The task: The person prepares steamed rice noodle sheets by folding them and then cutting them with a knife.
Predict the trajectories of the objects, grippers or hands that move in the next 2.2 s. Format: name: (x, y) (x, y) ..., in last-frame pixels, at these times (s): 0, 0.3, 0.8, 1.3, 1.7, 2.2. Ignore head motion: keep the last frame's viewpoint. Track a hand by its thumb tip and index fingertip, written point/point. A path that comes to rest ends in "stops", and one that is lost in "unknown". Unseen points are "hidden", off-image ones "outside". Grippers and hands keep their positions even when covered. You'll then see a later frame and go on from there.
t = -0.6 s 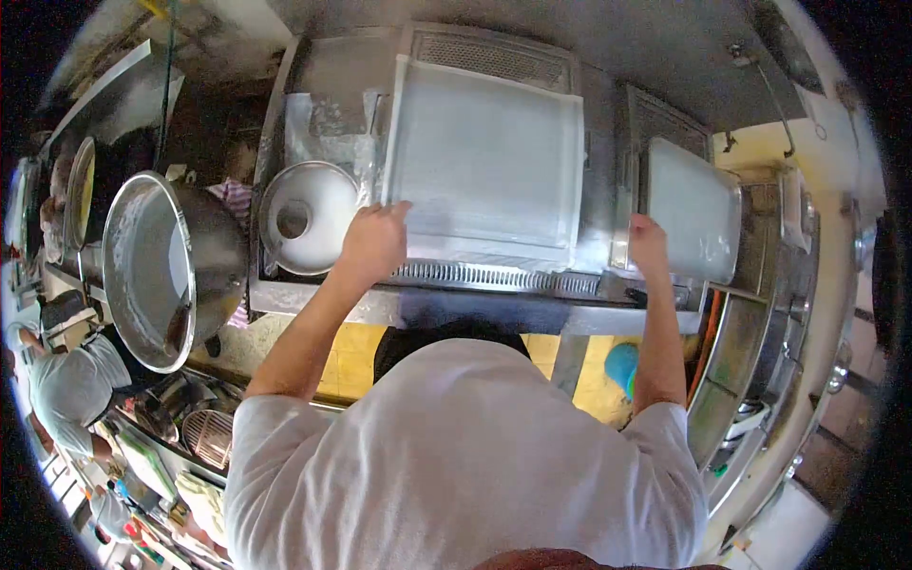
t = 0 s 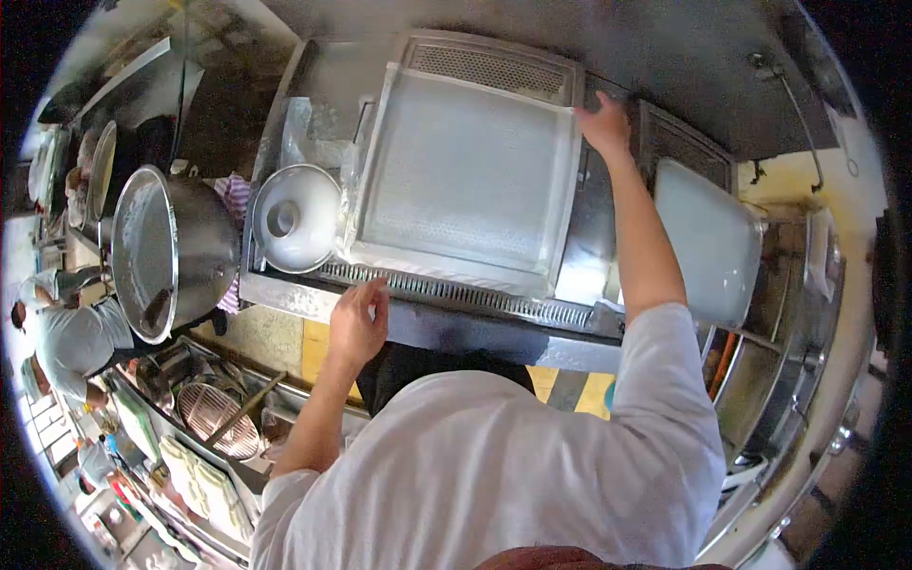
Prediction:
left hand: (381, 298)/(382, 282) (367, 323)/(366, 308) (335, 328)/(334, 311) (307, 359)/(305, 345) (302, 372)/(298, 358) (348, 351)/(347, 334)
right hand: (578, 108)/(598, 94) (567, 104)/(583, 75) (543, 262)/(575, 219) (384, 224)/(382, 228) (463, 238)/(470, 238) (647, 279)/(653, 270)

